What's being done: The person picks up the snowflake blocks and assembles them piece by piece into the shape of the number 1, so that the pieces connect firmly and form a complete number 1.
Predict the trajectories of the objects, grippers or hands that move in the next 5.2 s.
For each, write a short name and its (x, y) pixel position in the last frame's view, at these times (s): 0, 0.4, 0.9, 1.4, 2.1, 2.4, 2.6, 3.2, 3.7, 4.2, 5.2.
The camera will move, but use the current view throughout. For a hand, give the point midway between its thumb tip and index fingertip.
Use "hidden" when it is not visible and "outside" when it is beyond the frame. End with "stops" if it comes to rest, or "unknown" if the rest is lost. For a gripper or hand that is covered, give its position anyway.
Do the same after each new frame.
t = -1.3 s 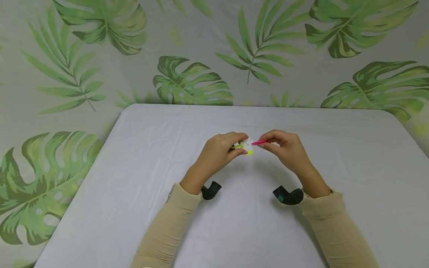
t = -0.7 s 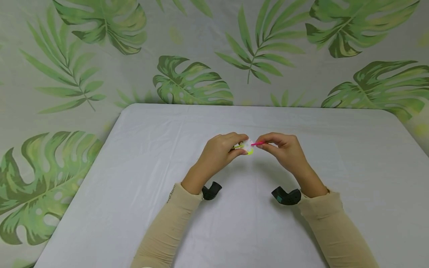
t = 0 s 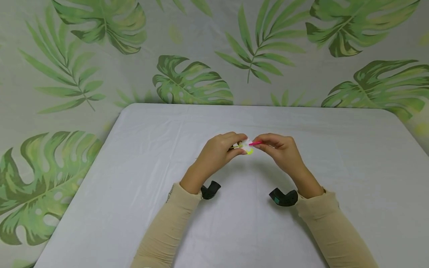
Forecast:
pink snowflake block: (255, 144) (256, 142) (255, 144) (251, 146) (245, 144) stops
yellow snowflake block: (250, 152) (250, 152) (250, 152) (250, 152) (250, 152) (250, 152) (250, 152) (250, 150) (256, 140) (256, 139) (254, 142)

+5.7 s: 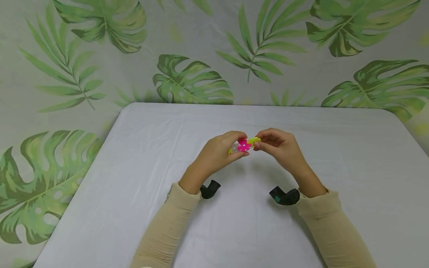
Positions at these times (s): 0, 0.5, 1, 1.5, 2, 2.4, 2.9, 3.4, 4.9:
right hand: (257, 143) (257, 143) (261, 136) (267, 136) (267, 144) (268, 137) (267, 140) (266, 142) (260, 143)

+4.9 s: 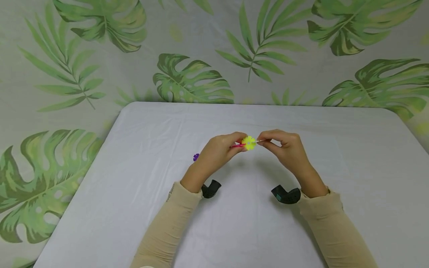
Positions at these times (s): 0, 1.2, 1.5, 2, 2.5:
multicolored snowflake block chain: (235, 145) (256, 163) (258, 165) (259, 169) (259, 171)
pink snowflake block: (239, 146) (262, 146) (263, 148) (262, 150) (260, 153)
yellow snowflake block: (249, 143) (269, 138) (268, 139) (264, 141) (260, 144)
white snowflake block: (260, 141) (276, 128) (272, 127) (265, 132) (260, 136)
left hand: (248, 145) (266, 144) (265, 145) (262, 149) (260, 151)
right hand: (261, 143) (278, 126) (275, 125) (269, 130) (264, 133)

